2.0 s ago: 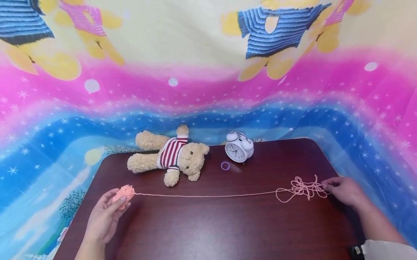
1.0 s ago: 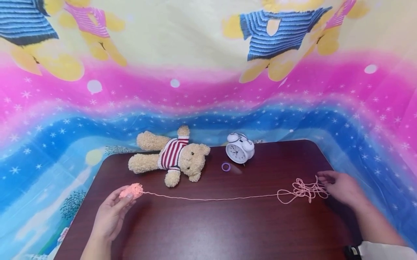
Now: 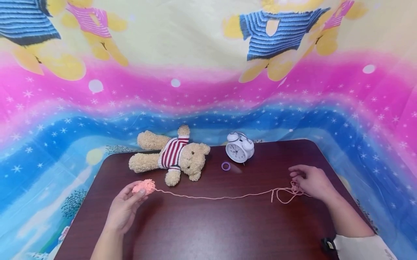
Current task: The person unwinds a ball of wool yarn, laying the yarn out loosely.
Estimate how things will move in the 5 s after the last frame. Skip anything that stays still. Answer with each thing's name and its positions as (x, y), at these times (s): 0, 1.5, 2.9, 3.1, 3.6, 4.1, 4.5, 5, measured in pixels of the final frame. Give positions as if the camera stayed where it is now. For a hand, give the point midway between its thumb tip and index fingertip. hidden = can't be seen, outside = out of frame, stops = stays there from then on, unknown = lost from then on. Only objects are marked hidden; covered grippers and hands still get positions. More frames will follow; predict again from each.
ball of pink wool yarn: (145, 187) (182, 183) (192, 185) (190, 185) (187, 189) (181, 185) (177, 186) (171, 191)
left hand: (141, 185) (178, 182) (189, 184) (186, 184) (183, 187) (175, 186) (170, 186) (167, 185)
right hand: (288, 173) (217, 181) (216, 184) (220, 182) (231, 176) (241, 175) (250, 174) (263, 167)

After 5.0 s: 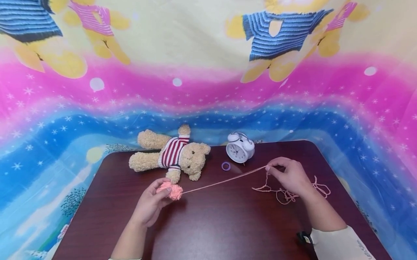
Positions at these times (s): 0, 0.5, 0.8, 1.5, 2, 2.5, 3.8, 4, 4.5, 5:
ball of pink wool yarn: (171, 191) (167, 182) (165, 186) (152, 188) (145, 191) (134, 187) (90, 190) (104, 189) (124, 186) (141, 184)
left hand: (168, 184) (159, 181) (157, 181) (150, 183) (144, 183) (132, 185) (89, 188) (100, 188) (121, 185) (139, 182)
right hand: (263, 168) (277, 171) (284, 170) (302, 168) (313, 168) (321, 169) (334, 177) (326, 181) (318, 181) (304, 176)

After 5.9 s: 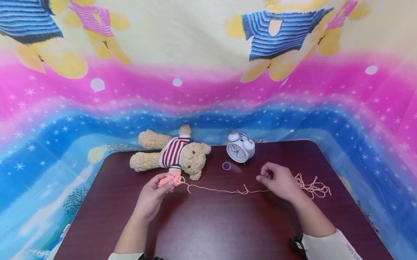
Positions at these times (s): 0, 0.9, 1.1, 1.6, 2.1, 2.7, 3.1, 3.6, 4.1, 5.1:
ball of pink wool yarn: (171, 180) (197, 182) (200, 182) (198, 183) (191, 184) (182, 183) (177, 188) (170, 188) (160, 181) (149, 180)
left hand: (169, 179) (194, 181) (198, 181) (197, 181) (190, 183) (179, 182) (173, 183) (164, 182) (157, 179) (146, 182)
right hand: (257, 177) (214, 185) (209, 188) (214, 186) (228, 181) (241, 182) (249, 180) (261, 176) (268, 178) (278, 180)

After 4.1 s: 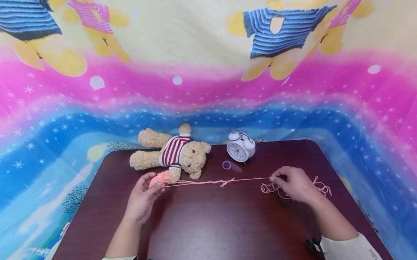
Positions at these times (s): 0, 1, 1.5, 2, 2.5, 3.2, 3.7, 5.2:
ball of pink wool yarn: (160, 180) (149, 179) (143, 178) (121, 179) (90, 185) (97, 183) (127, 179) (202, 180)
left hand: (156, 178) (145, 181) (140, 177) (118, 179) (88, 182) (94, 181) (125, 178) (200, 179)
right hand: (268, 178) (279, 180) (285, 180) (301, 178) (319, 177) (329, 183) (316, 181) (211, 188)

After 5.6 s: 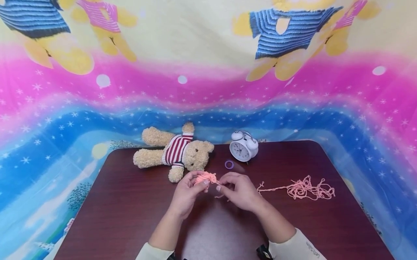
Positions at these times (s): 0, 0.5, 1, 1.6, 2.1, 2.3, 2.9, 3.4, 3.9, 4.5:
ball of pink wool yarn: (206, 178) (202, 180) (190, 180) (170, 180) (153, 180) (146, 181) (119, 181) (134, 181) (151, 180) (173, 178)
left hand: (204, 178) (199, 179) (186, 180) (168, 179) (153, 179) (145, 180) (119, 179) (134, 179) (151, 178) (173, 177)
right hand: (215, 187) (226, 182) (248, 176) (282, 173) (309, 174) (317, 175) (331, 176) (321, 182) (305, 180) (278, 178)

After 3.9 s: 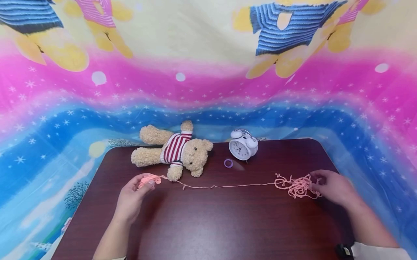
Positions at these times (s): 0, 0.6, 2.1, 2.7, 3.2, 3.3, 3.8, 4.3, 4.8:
ball of pink wool yarn: (149, 180) (172, 178) (206, 182) (202, 182) (194, 182) (194, 182) (185, 185) (176, 181) (158, 183)
left hand: (149, 178) (171, 176) (207, 181) (202, 180) (194, 180) (193, 180) (182, 181) (171, 181) (160, 180)
right hand: (305, 179) (278, 178) (214, 184) (214, 185) (230, 183) (233, 181) (249, 175) (267, 172) (287, 170)

